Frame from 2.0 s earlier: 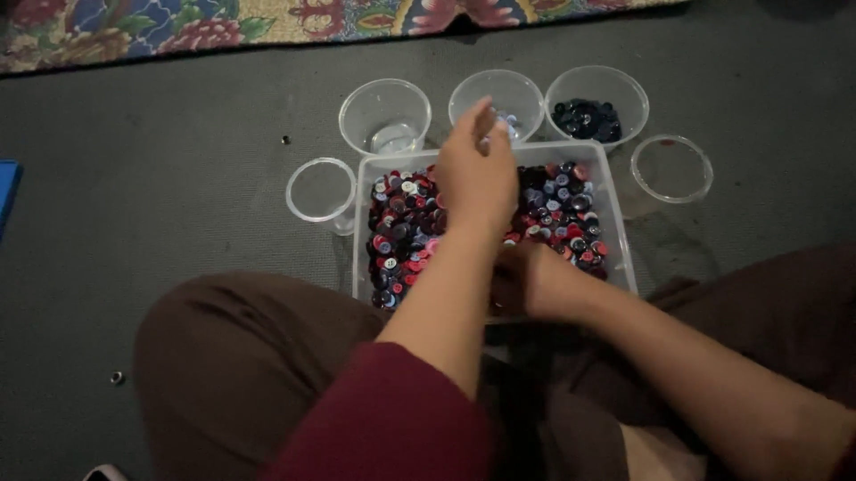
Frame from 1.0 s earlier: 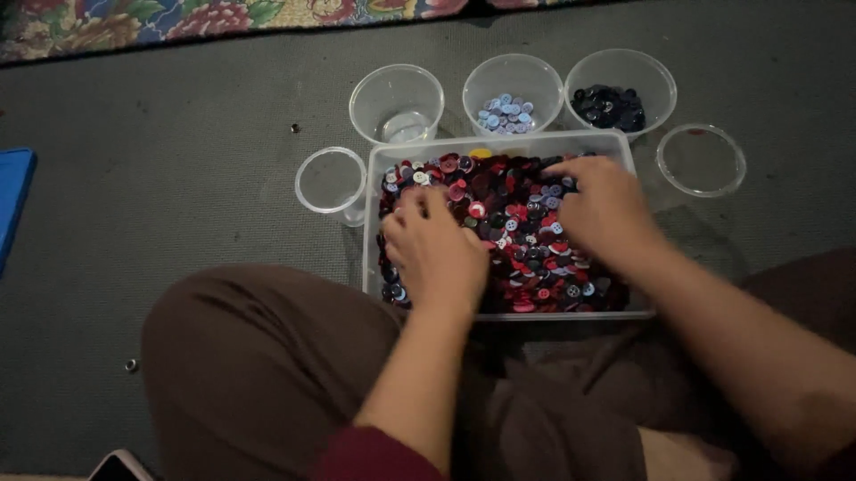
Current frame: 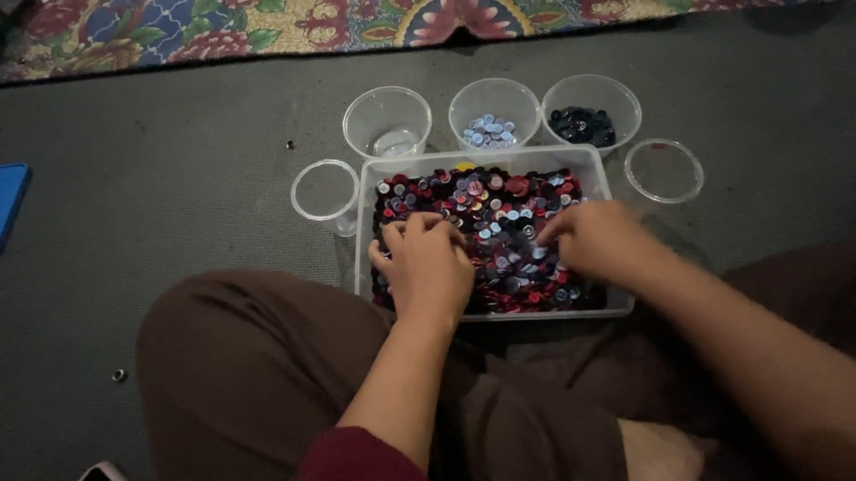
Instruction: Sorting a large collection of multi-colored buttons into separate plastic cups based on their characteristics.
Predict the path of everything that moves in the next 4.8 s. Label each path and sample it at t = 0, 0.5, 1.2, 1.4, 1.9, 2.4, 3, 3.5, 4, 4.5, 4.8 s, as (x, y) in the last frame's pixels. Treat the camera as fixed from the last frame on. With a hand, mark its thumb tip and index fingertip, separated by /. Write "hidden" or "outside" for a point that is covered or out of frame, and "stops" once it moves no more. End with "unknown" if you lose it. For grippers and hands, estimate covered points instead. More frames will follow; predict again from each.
light blue button: hidden hidden hidden hidden hidden hidden (534, 206) (527, 122) hidden hidden hidden
left hand: (454, 252)/(459, 255) (490, 262)/(485, 246) (473, 225)/(475, 232) (478, 227)/(474, 229) (487, 233)/(479, 233) (479, 228)/(474, 230) (472, 222)/(470, 229) (474, 222)/(472, 226) (486, 180)/(494, 183) (495, 255)/(483, 243) (485, 248)/(484, 250)
right hand: (567, 245)/(545, 247) (522, 224)/(519, 215) (547, 220)/(538, 193) (544, 218)/(545, 186) (530, 217)/(524, 209) (545, 209)/(533, 203) (538, 211)/(521, 197) (538, 124)/(539, 95) (548, 241)/(537, 219) (517, 272)/(513, 246) (523, 262)/(519, 252)

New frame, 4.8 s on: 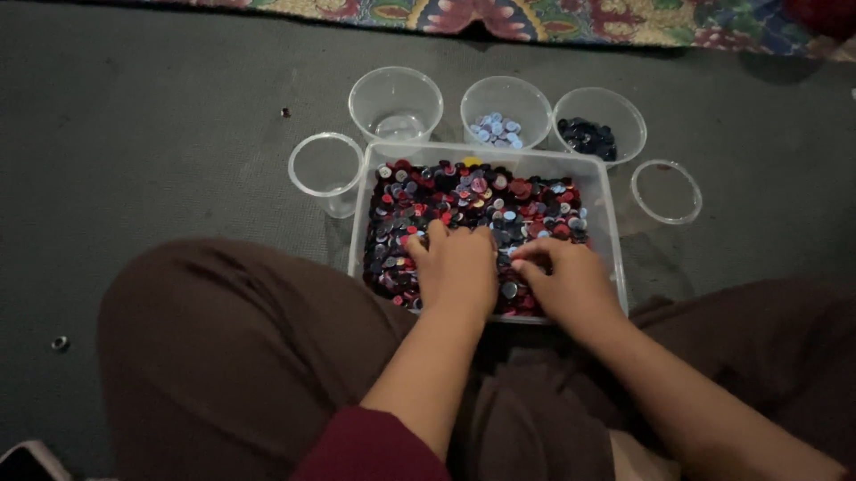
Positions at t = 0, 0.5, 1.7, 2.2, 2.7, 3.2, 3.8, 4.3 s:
light blue button: hidden hidden hidden hidden (541, 237) (539, 229) (539, 133) hidden
left hand: (484, 251)/(482, 253) (485, 256)/(483, 249) (512, 243)/(514, 247) (498, 210)/(490, 214) (536, 232)/(532, 218) (536, 227)/(535, 215) (506, 239)/(504, 235) (507, 232)/(503, 231)
right hand: (521, 270)/(517, 260) (542, 237)/(532, 218) (547, 205)/(548, 202) (561, 237)/(555, 225) (553, 251)/(549, 240) (544, 241)/(541, 230) (543, 133)/(555, 122) (556, 135)/(557, 122)

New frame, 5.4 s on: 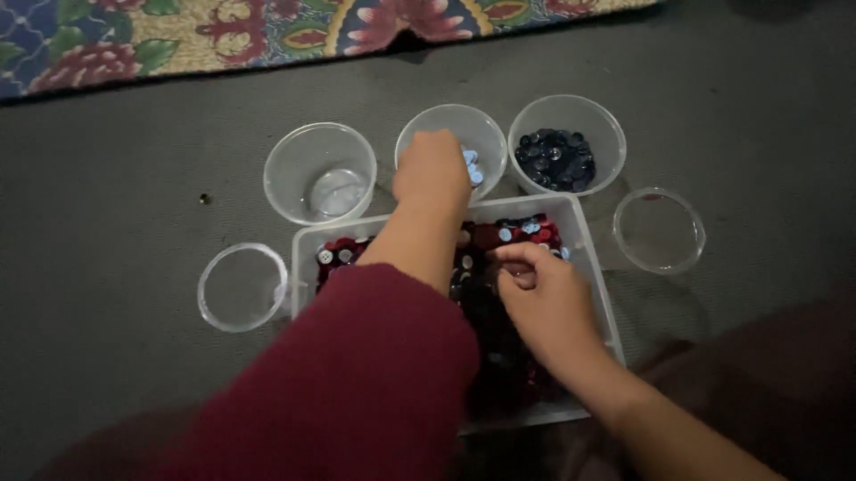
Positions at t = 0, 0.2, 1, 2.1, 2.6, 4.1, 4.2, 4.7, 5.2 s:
left hand: (443, 162)/(449, 166) (441, 164)/(446, 170) (479, 306)/(463, 284) (422, 339)/(416, 333) (409, 328)/(405, 320) (457, 267)/(463, 264) (458, 266)/(464, 264) (473, 287)/(460, 278) (475, 303)/(463, 291)
right hand: (502, 279)/(495, 257) (504, 275)/(493, 256) (505, 323)/(503, 288) (494, 280)/(507, 223) (481, 373)/(463, 357) (508, 198)/(503, 194) (511, 243)/(506, 235) (511, 263)/(516, 259) (511, 265)/(515, 253)

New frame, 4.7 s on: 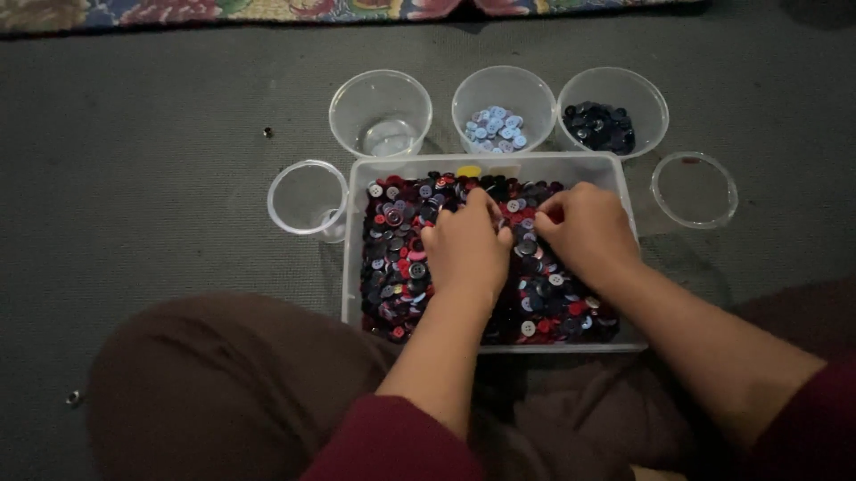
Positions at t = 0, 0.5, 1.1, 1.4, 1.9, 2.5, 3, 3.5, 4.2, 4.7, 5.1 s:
light blue button: hidden (498, 232) (507, 125) hidden hidden hidden hidden hidden hidden hidden hidden
light blue button: hidden hidden hidden hidden hidden hidden hidden hidden (532, 257) (544, 244) (508, 131)
light blue button: hidden hidden hidden hidden hidden hidden hidden hidden hidden (491, 233) (472, 226)
left hand: (505, 232)/(493, 223) (505, 246)/(495, 234) (504, 130)/(483, 123) (526, 188)/(515, 189) (442, 261)/(403, 234) (511, 253)/(455, 238) (479, 265)/(479, 244) (467, 280)/(458, 268) (473, 255)/(466, 244) (488, 244)/(483, 240) (470, 235)/(467, 233)
right hand: (540, 219)/(545, 217) (542, 217)/(545, 211) (529, 199)/(527, 193) (543, 243)/(542, 215) (555, 277)/(547, 250) (498, 275)/(547, 237) (548, 274)/(513, 246) (544, 277)/(536, 255) (547, 274)/(543, 258) (547, 252)/(541, 249) (543, 122)/(549, 118)

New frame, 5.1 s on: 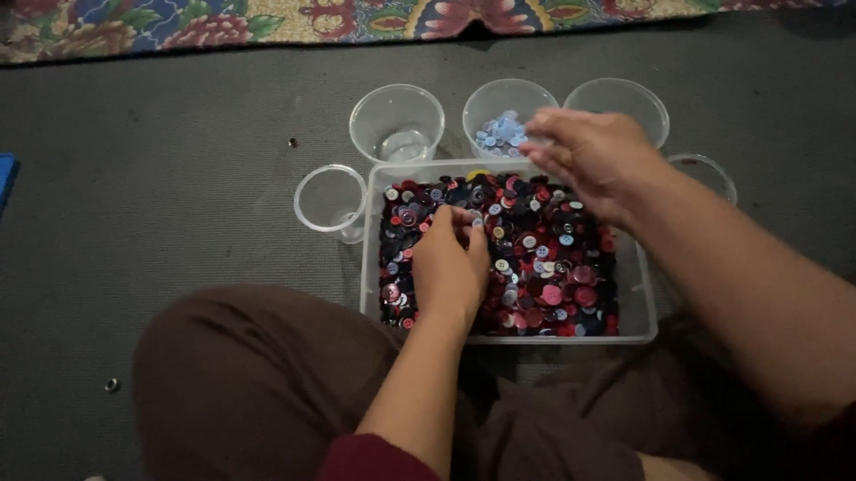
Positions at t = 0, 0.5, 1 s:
light blue button: (477, 220) (491, 128) hidden
left hand: (475, 229)/(473, 228) (507, 113)/(493, 108) (501, 258)/(498, 253)
right hand: (543, 119)/(549, 117) (560, 253)/(553, 242) (555, 242)/(557, 248)

